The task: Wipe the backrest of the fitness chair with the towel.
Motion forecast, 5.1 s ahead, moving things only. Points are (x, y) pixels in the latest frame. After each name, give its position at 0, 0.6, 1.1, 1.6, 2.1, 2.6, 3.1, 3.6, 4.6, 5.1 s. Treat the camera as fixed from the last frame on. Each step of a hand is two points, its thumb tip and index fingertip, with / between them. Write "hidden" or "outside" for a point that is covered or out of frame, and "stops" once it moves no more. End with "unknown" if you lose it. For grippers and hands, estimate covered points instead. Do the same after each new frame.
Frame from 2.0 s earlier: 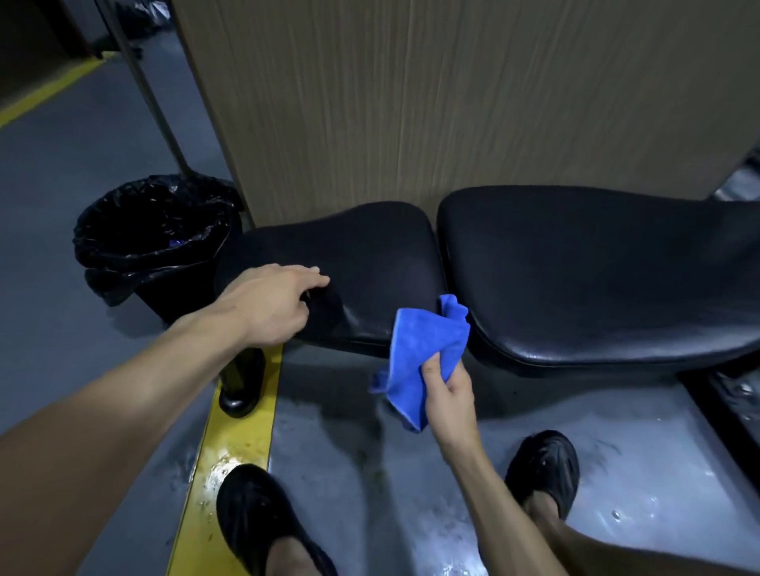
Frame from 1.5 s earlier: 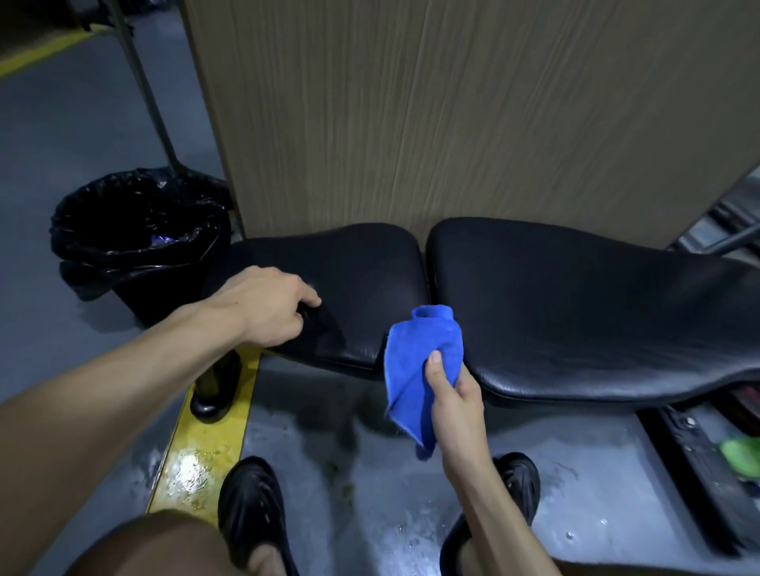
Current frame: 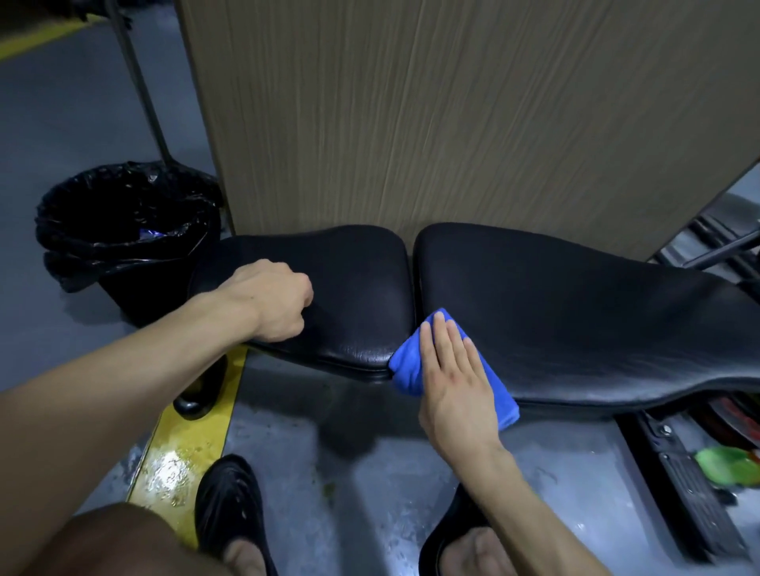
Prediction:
blue towel: (449, 368) (448, 381) (480, 391) (454, 359) (423, 334) (421, 338) (582, 442) (492, 416) (662, 386) (713, 369)
left hand: (289, 309)/(296, 317) (292, 313)/(303, 313) (293, 313)/(307, 305) (297, 309)/(311, 299) (300, 309)/(303, 310) (310, 314)/(303, 317) (383, 336)/(404, 311) (451, 343)/(476, 334) (498, 321)/(516, 318) (593, 329)/(612, 330)
right hand: (443, 396)/(431, 336) (446, 406)/(455, 342) (473, 384)/(477, 366) (437, 398)/(476, 337) (427, 376)/(450, 327) (428, 387)/(450, 328) (566, 442)/(586, 423) (508, 399)/(510, 407) (661, 359)/(691, 399) (710, 353)/(735, 389)

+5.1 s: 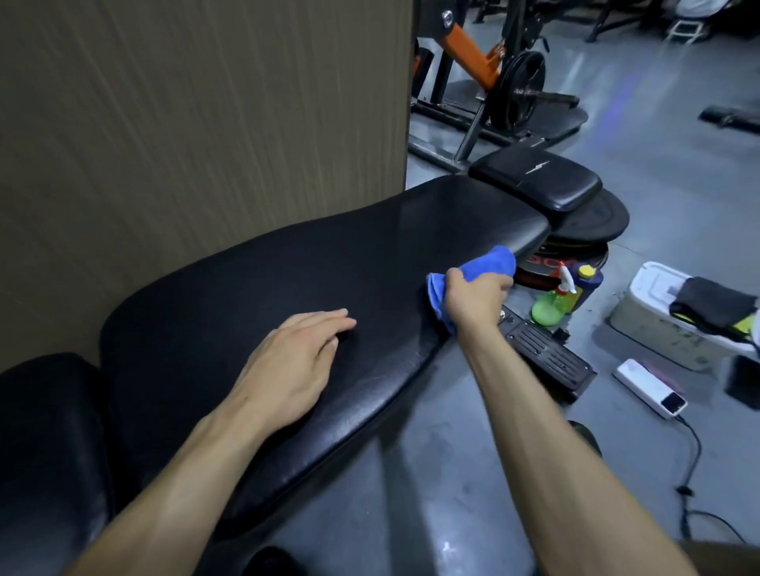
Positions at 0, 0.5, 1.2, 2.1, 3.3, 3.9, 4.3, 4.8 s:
blue towel: (469, 279) (497, 264) (465, 302) (586, 239) (502, 194) (506, 193) (559, 218) (620, 179)
left hand: (330, 334)/(354, 316) (400, 296)/(419, 277) (399, 275)/(427, 271) (425, 277)/(432, 270) (454, 225)/(467, 218) (447, 226)/(463, 216) (448, 225)/(466, 215) (608, 151)/(573, 151)
right hand: (456, 269)/(495, 283) (484, 253)/(522, 267) (455, 288)/(500, 286) (565, 235)/(570, 238) (470, 167)/(474, 162) (481, 164)/(481, 162) (542, 191)/(552, 189) (646, 166)/(608, 164)

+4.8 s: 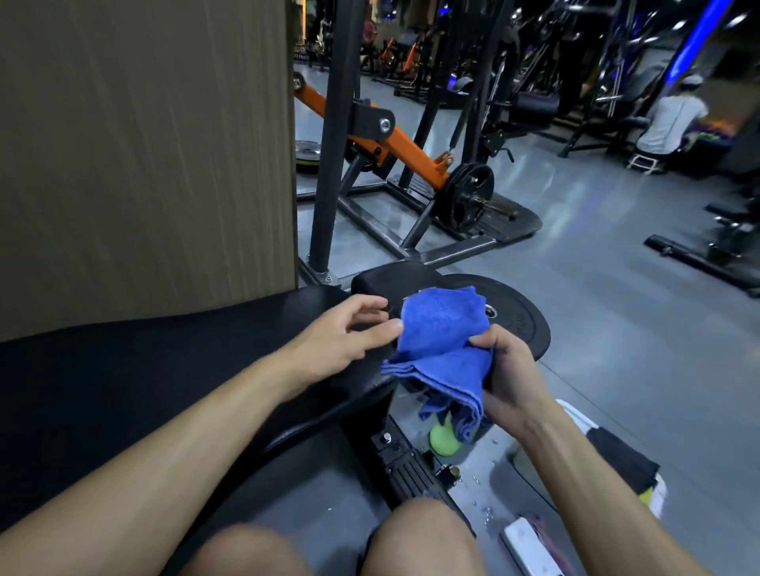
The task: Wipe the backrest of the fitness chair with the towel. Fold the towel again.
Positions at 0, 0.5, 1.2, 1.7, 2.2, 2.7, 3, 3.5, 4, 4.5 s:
blue towel: (443, 350) (430, 346) (430, 360) (414, 366) (388, 356) (409, 349) (416, 357) (393, 361) (397, 368) (421, 369)
left hand: (406, 328)/(395, 307) (429, 326)/(424, 302) (418, 351)/(415, 347) (413, 337)/(410, 335) (376, 300)/(354, 305) (348, 337)/(333, 332) (365, 342)/(339, 345) (372, 310)/(358, 300) (389, 309)/(382, 300) (372, 288)/(379, 270)
right hand: (465, 345)/(438, 327) (444, 345)/(441, 308) (445, 354)/(452, 314) (425, 361)/(447, 341) (419, 378)/(413, 321) (469, 313)/(475, 307) (484, 312)/(496, 312) (414, 300)/(432, 291) (390, 335)/(397, 297) (439, 327)/(432, 311)

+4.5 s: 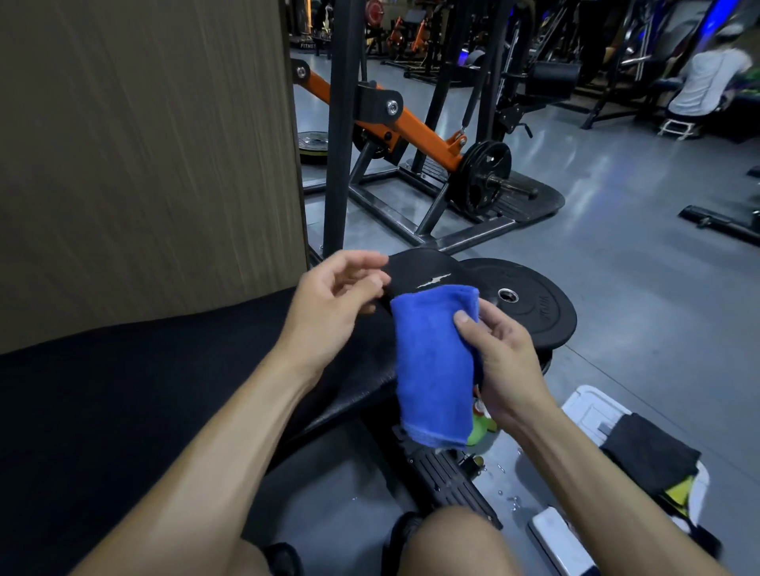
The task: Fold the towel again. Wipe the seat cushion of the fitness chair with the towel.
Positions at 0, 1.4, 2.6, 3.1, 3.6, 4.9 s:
blue towel: (436, 362) (455, 358) (501, 303) (471, 266) (467, 257) (378, 254)
left hand: (379, 279)/(386, 260) (395, 328)/(400, 323) (383, 320)/(388, 314) (381, 320)/(390, 315) (382, 316)/(392, 311) (375, 318)/(384, 315)
right hand: (453, 318)/(446, 301) (442, 350)/(453, 355) (493, 305)/(497, 295) (466, 275)/(464, 267) (464, 273)/(458, 269) (365, 275)/(364, 279)

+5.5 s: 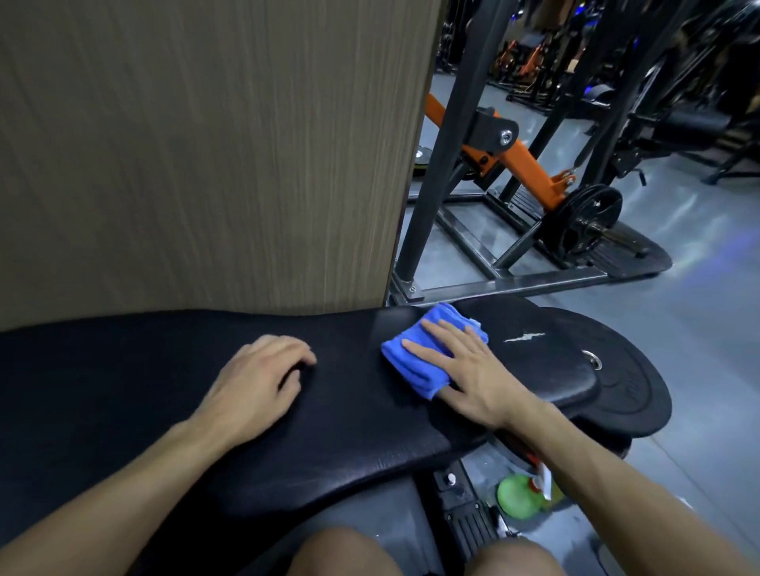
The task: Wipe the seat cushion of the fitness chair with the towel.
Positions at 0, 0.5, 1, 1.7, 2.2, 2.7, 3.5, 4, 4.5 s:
blue towel: (432, 347) (421, 327) (301, 321) (278, 323) (355, 318) (329, 319) (131, 325) (124, 322) (100, 315)
left hand: (297, 374)/(310, 364) (276, 377)/(294, 367) (276, 377)/(289, 364) (274, 378)/(284, 366) (273, 376)/(279, 364) (270, 375)/(277, 367) outside outside outside
right hand: (437, 388)/(410, 344) (390, 325)/(424, 304) (280, 301)/(316, 313) (257, 313)/(298, 323) (336, 313)/(364, 317) (300, 317)/(325, 311) (99, 327)/(145, 315) (76, 316)/(134, 321) (52, 308)/(128, 316)

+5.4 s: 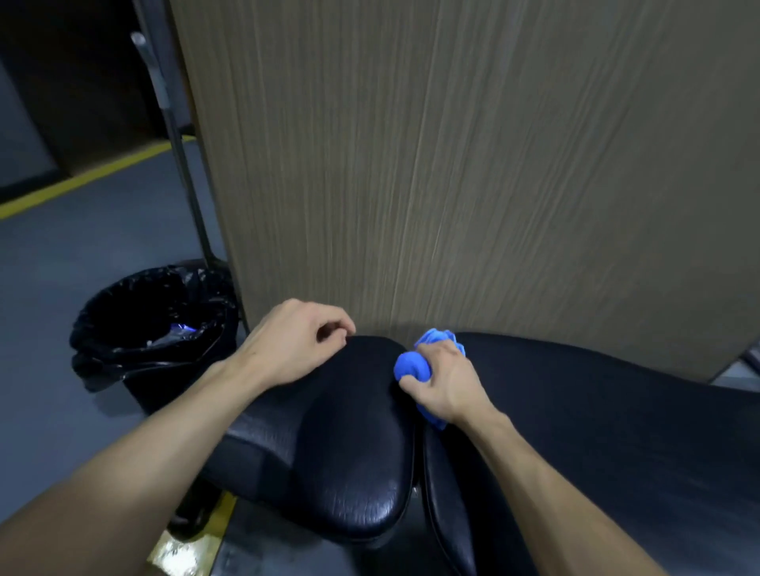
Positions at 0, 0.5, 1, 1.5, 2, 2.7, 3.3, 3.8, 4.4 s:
blue towel: (427, 368) (498, 399) (396, 363) (293, 346) (237, 388) (190, 368) (201, 360) (376, 346) (236, 431)
left hand: (342, 333)/(351, 332) (253, 400)/(268, 403) (223, 385)/(235, 373) (162, 389)/(174, 398) (141, 412)/(156, 422) (116, 399)/(152, 399) (120, 387)/(161, 377) (183, 364)/(216, 362) (165, 380)/(205, 374)
right hand: (407, 380)/(423, 381) (502, 387)/(487, 388) (375, 370)/(392, 340) (269, 339)/(296, 349) (248, 427)/(221, 380) (153, 410)/(165, 352) (160, 394)/(177, 349) (373, 342)/(381, 328) (202, 511)/(199, 436)

